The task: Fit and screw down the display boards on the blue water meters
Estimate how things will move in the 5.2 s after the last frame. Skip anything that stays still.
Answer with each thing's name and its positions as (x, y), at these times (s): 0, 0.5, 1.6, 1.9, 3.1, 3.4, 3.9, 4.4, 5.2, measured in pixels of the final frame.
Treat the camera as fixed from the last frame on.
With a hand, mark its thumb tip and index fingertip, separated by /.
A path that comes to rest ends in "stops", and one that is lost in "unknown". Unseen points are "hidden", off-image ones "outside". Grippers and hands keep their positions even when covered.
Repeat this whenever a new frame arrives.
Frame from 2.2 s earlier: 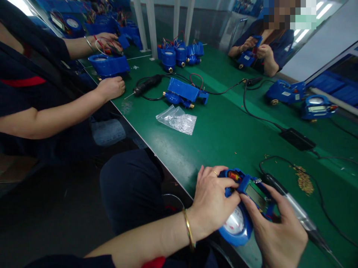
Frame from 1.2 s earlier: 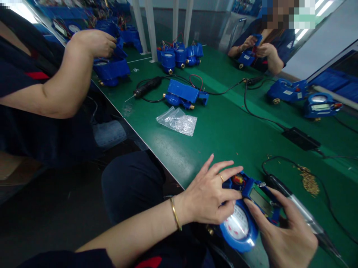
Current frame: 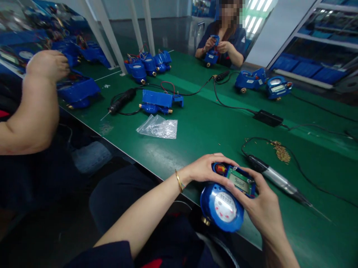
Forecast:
left hand: (233, 188)/(239, 169) (232, 189)/(238, 170) (239, 194)/(241, 172) (241, 195)/(241, 171) (234, 193)/(240, 169) (234, 192)/(239, 169) (232, 192)/(238, 169) (232, 193)/(239, 170) (231, 196)/(234, 169)
right hand: (227, 186)/(239, 170) (245, 193)/(249, 172) (252, 206)/(251, 192) (248, 201)/(251, 185) (245, 194)/(244, 190) (245, 192)/(244, 190) (254, 195)/(248, 191) (246, 191)/(242, 192) (242, 192)/(238, 193)

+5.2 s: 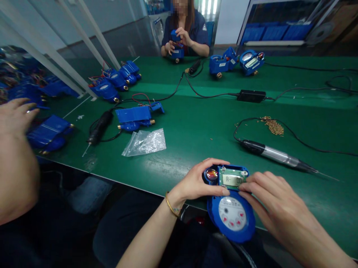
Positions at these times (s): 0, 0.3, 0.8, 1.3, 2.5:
left hand: (233, 199)/(230, 166) (228, 202)/(232, 166) (233, 205)/(232, 167) (233, 199)/(228, 169) (230, 197)/(222, 164)
right hand: (244, 191)/(240, 193) (245, 191)/(240, 194) (244, 193)/(240, 197) (246, 184)/(238, 179) (221, 168)/(228, 170)

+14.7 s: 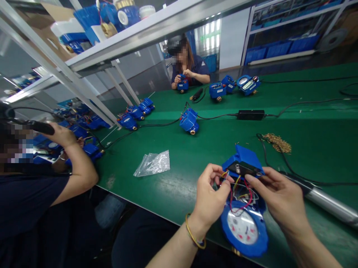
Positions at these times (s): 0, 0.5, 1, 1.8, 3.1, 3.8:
left hand: (231, 181)/(227, 175) (232, 176)/(226, 178) (230, 172)/(221, 175) (240, 178)/(228, 179) (241, 177)/(229, 180) (238, 175)/(229, 178)

